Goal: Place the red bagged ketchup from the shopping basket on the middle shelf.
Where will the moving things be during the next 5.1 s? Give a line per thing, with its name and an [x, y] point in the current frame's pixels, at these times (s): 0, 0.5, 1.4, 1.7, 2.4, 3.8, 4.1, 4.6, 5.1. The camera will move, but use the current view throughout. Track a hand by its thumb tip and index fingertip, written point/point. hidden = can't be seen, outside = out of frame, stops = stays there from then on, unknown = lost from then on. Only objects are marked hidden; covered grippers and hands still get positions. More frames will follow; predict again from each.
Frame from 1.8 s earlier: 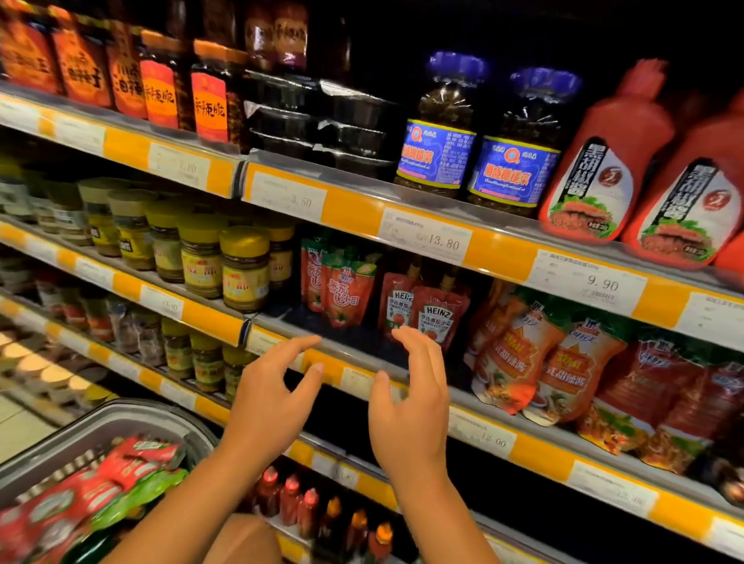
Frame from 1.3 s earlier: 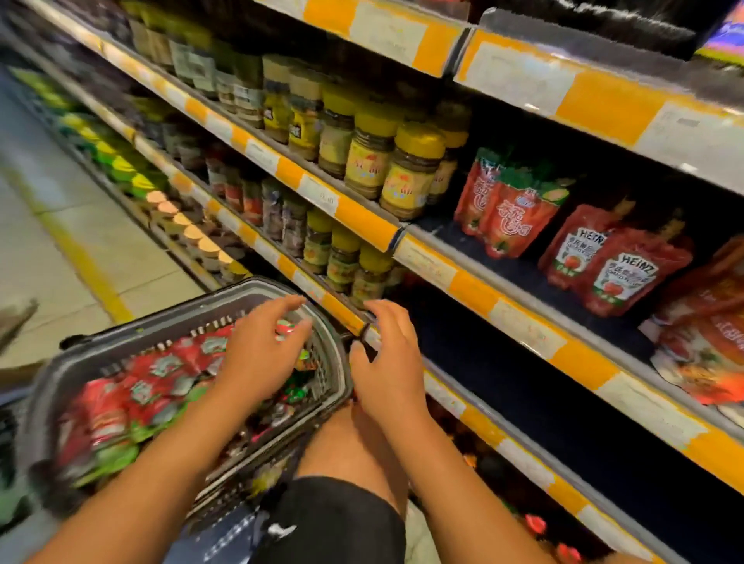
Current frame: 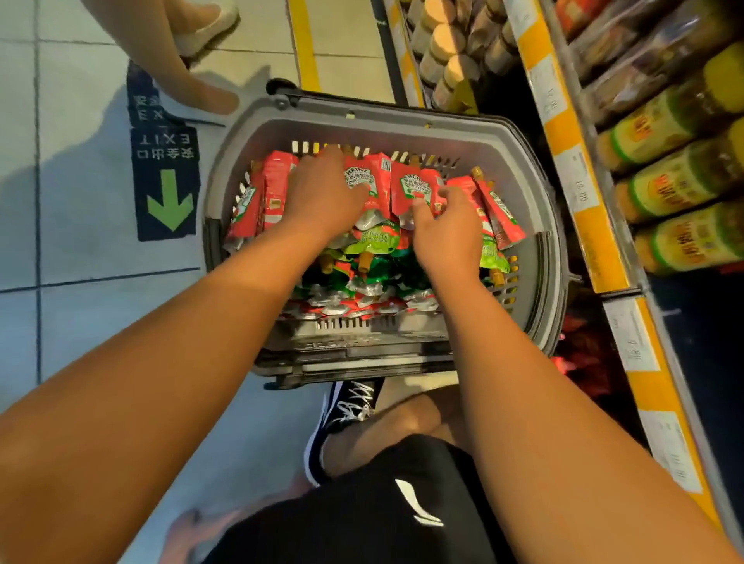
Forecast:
red Heinz ketchup pouch: [364, 186] [371, 184] [401, 183] [495, 178] outside outside outside outside outside
red Heinz ketchup pouch: [415, 191] [413, 189] [479, 199] [573, 232] hidden outside outside outside outside
left hand: [363, 186]/[343, 171] [378, 198]/[355, 134] [400, 203]/[384, 165] [488, 199]/[471, 147] outside outside outside outside outside
right hand: [420, 194]/[439, 189] [405, 195]/[434, 186] [472, 234]/[476, 211] [547, 263]/[572, 244] unknown

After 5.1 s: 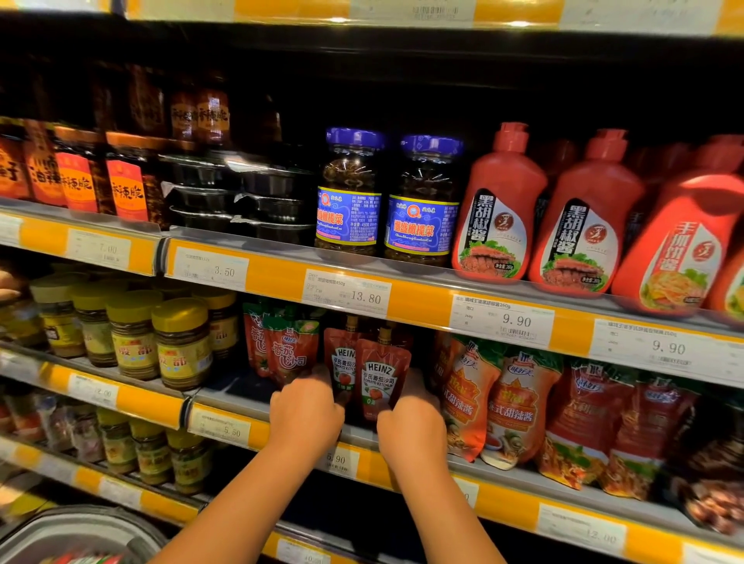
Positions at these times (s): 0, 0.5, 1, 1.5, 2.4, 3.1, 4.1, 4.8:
left hand: [338, 394]/[327, 388] [325, 385]/[309, 393] [226, 458]/[224, 425] outside outside outside outside outside
right hand: [394, 406]/[404, 379] [385, 398]/[405, 395] [285, 466]/[290, 428] outside/[134, 531] outside outside outside outside

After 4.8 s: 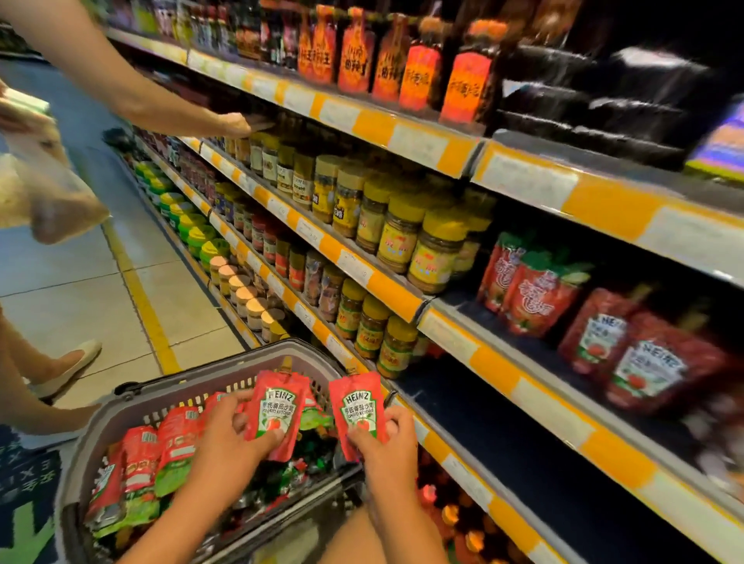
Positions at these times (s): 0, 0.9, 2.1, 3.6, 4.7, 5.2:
red Heinz ketchup pouch: [277, 413] [499, 355] [582, 342] [593, 332] [600, 331] [600, 331]
red Heinz ketchup pouch: [358, 413] [608, 407] [644, 387] [638, 369] [666, 363] [666, 363]
left hand: [284, 439]/[267, 402] [505, 380]/[487, 333] [582, 348]/[576, 321] [563, 350]/[567, 340] [195, 440]/[195, 435] [119, 490]/[65, 480]
right hand: [349, 432]/[374, 425] [631, 414]/[656, 415] [651, 384]/[674, 385] [663, 403]/[696, 374] [361, 447]/[358, 417] [214, 488]/[214, 465]

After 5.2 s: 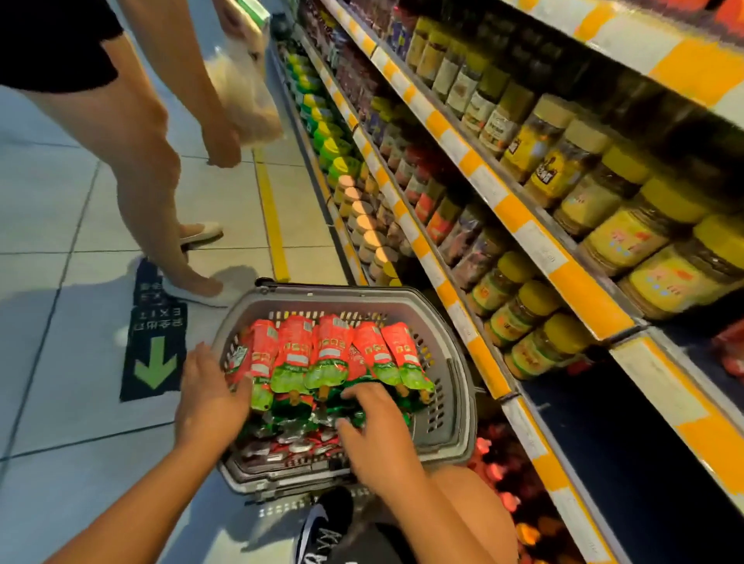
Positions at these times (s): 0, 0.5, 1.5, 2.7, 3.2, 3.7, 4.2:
red Heinz ketchup pouch: [238, 358] [238, 358] [316, 335] outside outside outside outside
left hand: [250, 377]/[211, 349] [256, 368]/[202, 343] [268, 382]/[206, 344] [684, 466]/[687, 408] outside outside outside
right hand: [338, 419]/[339, 395] [259, 365]/[264, 367] [324, 345]/[337, 360] outside outside outside outside

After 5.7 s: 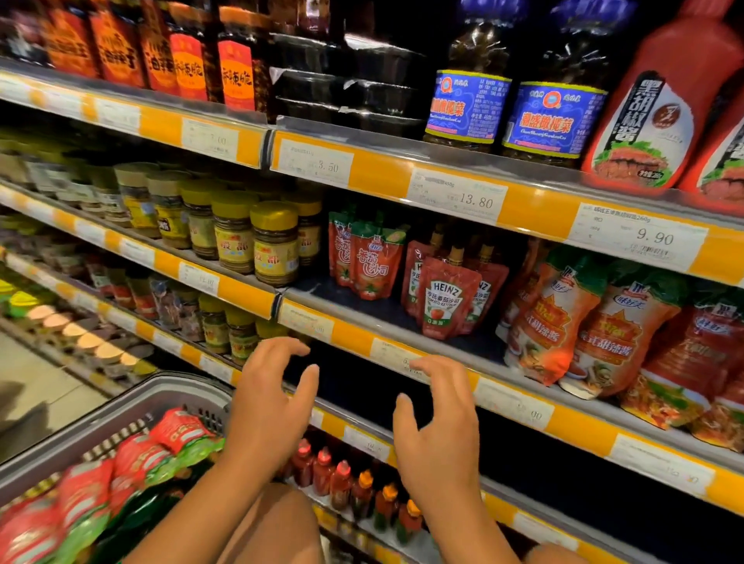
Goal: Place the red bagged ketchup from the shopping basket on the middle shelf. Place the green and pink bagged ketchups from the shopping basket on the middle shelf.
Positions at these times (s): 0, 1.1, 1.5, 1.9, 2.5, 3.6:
green and pink ketchup pouch: hidden outside outside outside outside [265, 446]
green and pink ketchup pouch: [115, 487] [115, 487] [115, 487] [109, 497] [100, 512] [407, 428]
left hand: [313, 365]/[311, 353] outside outside outside outside [196, 427]/[174, 392]
right hand: [403, 394]/[406, 364] [102, 537]/[92, 500] outside/[49, 545] [96, 554]/[79, 555] [77, 510]/[74, 505] [490, 437]/[484, 426]

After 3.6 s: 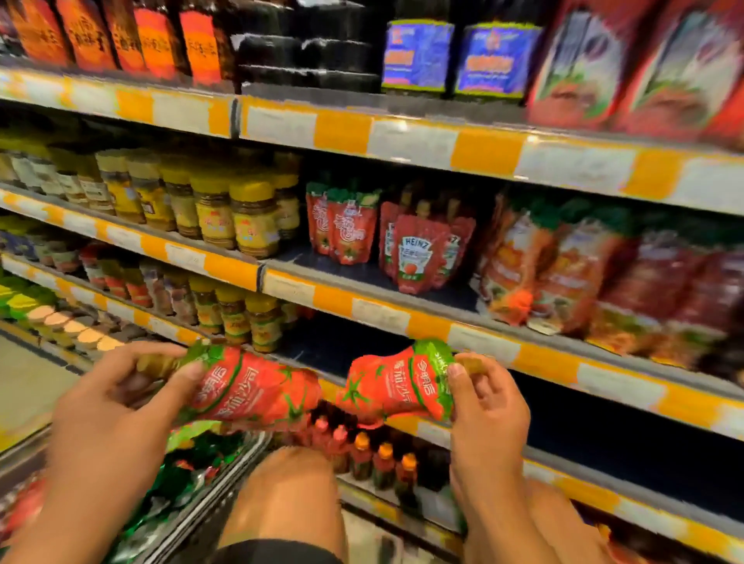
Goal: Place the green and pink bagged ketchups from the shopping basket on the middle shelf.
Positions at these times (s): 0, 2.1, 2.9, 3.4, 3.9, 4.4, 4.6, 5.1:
green and pink ketchup pouch: [250, 387] outside [742, 463] [740, 460] [736, 459] outside outside outside
green and pink ketchup pouch: [395, 385] outside outside hidden hidden hidden hidden hidden
left hand: [181, 366]/[162, 344] [737, 446]/[709, 412] [717, 472]/[713, 451] [705, 473]/[713, 454] [708, 481]/[693, 459] [682, 503]/[665, 473] [701, 526]/[682, 481] [700, 522]/[680, 478]
right hand: [456, 367]/[454, 361] outside outside unknown

